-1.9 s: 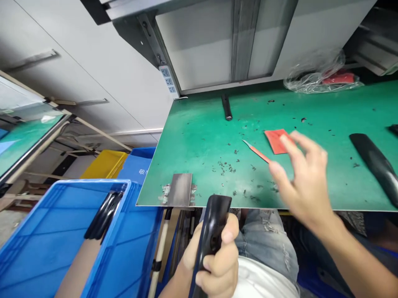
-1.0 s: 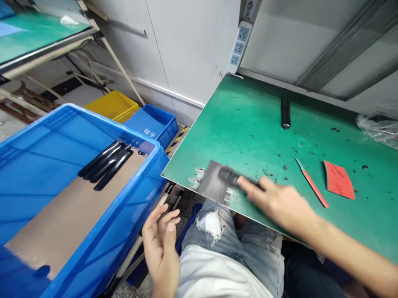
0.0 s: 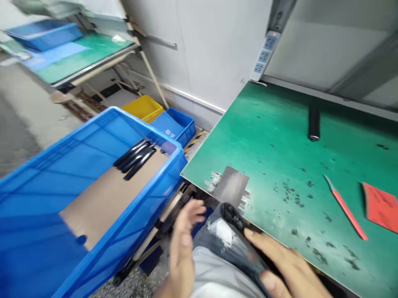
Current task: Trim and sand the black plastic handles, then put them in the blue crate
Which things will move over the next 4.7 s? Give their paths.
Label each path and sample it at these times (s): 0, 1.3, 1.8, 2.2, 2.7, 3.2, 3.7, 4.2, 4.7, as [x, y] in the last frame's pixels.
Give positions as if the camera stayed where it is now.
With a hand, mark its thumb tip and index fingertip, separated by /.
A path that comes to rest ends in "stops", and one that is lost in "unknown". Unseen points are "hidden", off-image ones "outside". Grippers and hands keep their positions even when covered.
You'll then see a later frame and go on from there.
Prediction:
glossy black plastic handle: [252, 252] [145, 175] [149, 172] [152, 169] stops
glossy black plastic handle: [314, 123] [314, 123] [314, 123] [307, 140] [298, 237] [314, 281] [277, 244] [245, 220] [253, 212]
red-handled trimming knife: [346, 209] [346, 209] [346, 209] [346, 209] [346, 209] [365, 222] [390, 257] [344, 223] [344, 223]
left hand: [182, 232]/[189, 206] [153, 170]/[151, 164] unknown

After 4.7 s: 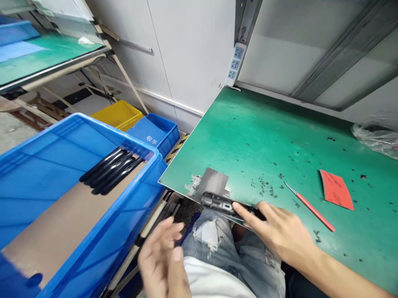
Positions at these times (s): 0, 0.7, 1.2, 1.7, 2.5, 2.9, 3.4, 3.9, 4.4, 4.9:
glossy black plastic handle: [236, 208] [244, 193] [243, 230] [241, 211] [254, 202] [256, 203] [257, 199] [252, 198] [239, 193] [256, 204]
red-handled trimming knife: [311, 208] [311, 208] [311, 208] [309, 200] [323, 239] [336, 276] [340, 270] [342, 283] [346, 284] outside
left hand: [177, 234]/[164, 221] [182, 219]/[176, 208] unknown
right hand: [253, 219]/[234, 203] [240, 231]/[228, 205] [266, 257]/[251, 228] [321, 205]/[309, 198] outside/[330, 280] outside/[315, 280] outside/[319, 272] outside/[324, 288] outside/[321, 276] outside

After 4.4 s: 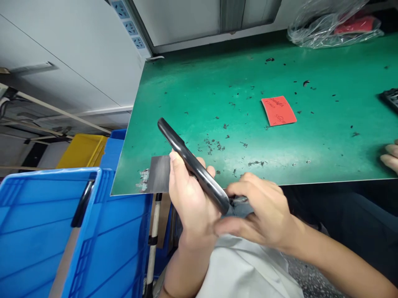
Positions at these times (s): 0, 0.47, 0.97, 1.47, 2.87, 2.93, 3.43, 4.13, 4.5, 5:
glossy black plastic handle: [194, 166] [206, 168] [217, 184] [222, 184] [230, 189] [230, 189] [233, 208] [233, 211] [235, 211] [244, 216]
red-handled trimming knife: [255, 199] [280, 224] [313, 212] [304, 203] [314, 204] [313, 208] [317, 201] [319, 207] [320, 205] [353, 202]
left hand: [176, 148]/[190, 158] [208, 200]/[237, 182] [224, 210]/[250, 193] [232, 219]/[254, 198] [234, 210]/[252, 191] [235, 211]/[253, 190] [244, 230]/[261, 200] [243, 229]/[260, 198] [248, 231]/[263, 192] [252, 228]/[253, 176]
right hand: [220, 235]/[228, 206] [238, 241]/[244, 218] [297, 278]/[268, 216] [268, 289]/[277, 223] [293, 276]/[284, 226] [283, 268]/[285, 231] [295, 287]/[288, 220] [306, 285]/[289, 223] [277, 253]/[295, 227] [292, 204]/[299, 194]

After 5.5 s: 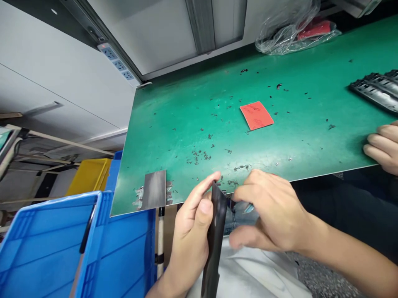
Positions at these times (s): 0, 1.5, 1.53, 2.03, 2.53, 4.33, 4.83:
glossy black plastic handle: [215, 244] [216, 240] [216, 240] [216, 243] [214, 241] hidden [213, 228]
red-handled trimming knife: [261, 201] [268, 187] [268, 187] [274, 175] [272, 181] [246, 209] [244, 223]
left hand: [209, 196]/[214, 176] [216, 195]/[218, 176] [216, 194]/[217, 176] [218, 200]/[223, 178] [218, 197]/[221, 177] unknown
right hand: [230, 236]/[234, 201] [216, 232]/[253, 208] [216, 233]/[253, 208] [219, 240]/[258, 198] [216, 226]/[255, 205] [214, 244]/[231, 223] [204, 276]/[235, 243]

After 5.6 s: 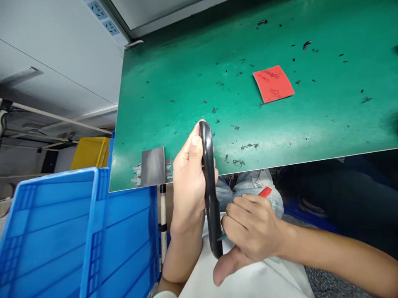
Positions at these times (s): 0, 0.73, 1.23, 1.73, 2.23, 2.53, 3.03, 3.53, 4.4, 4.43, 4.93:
glossy black plastic handle: [211, 189] [197, 175] [184, 174] [189, 169] [173, 225] [181, 223] [185, 222] [191, 225] [197, 220] [197, 220] [218, 227]
red-handled trimming knife: [246, 214] [246, 212] [251, 213] [278, 215] [282, 251] [262, 225] [258, 224] [261, 220] [270, 208] [270, 208] [278, 211]
left hand: [197, 132]/[206, 123] [181, 126]/[190, 134] [155, 133]/[164, 136] unknown
right hand: outside/[236, 237] [203, 238]/[234, 228] [212, 267]/[240, 232] [244, 227]/[248, 218] unknown

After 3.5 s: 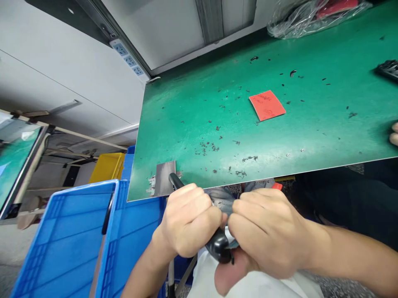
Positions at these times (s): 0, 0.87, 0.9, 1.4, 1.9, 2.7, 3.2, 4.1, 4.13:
glossy black plastic handle: [200, 219] [205, 217] [205, 216] [221, 221] [224, 224] [224, 233] [225, 230] [225, 223] [225, 224]
red-handled trimming knife: [254, 215] [260, 205] [260, 205] [266, 207] [265, 200] [268, 197] [268, 202] [265, 208] [265, 209]
left hand: [219, 214]/[215, 228] [224, 211]/[223, 221] [224, 211]/[224, 221] [240, 216]/[228, 216] [218, 230]/[224, 183] [217, 217]/[224, 188] [213, 218]/[224, 186] [214, 233]/[219, 189] [214, 233]/[218, 189]
right hand: [215, 253]/[245, 242] [215, 267]/[246, 227] [216, 265]/[247, 227] [226, 231]/[248, 225] [249, 230]/[240, 207] [226, 234]/[248, 213] [233, 240]/[254, 214] [232, 247]/[254, 223] [233, 247]/[253, 223]

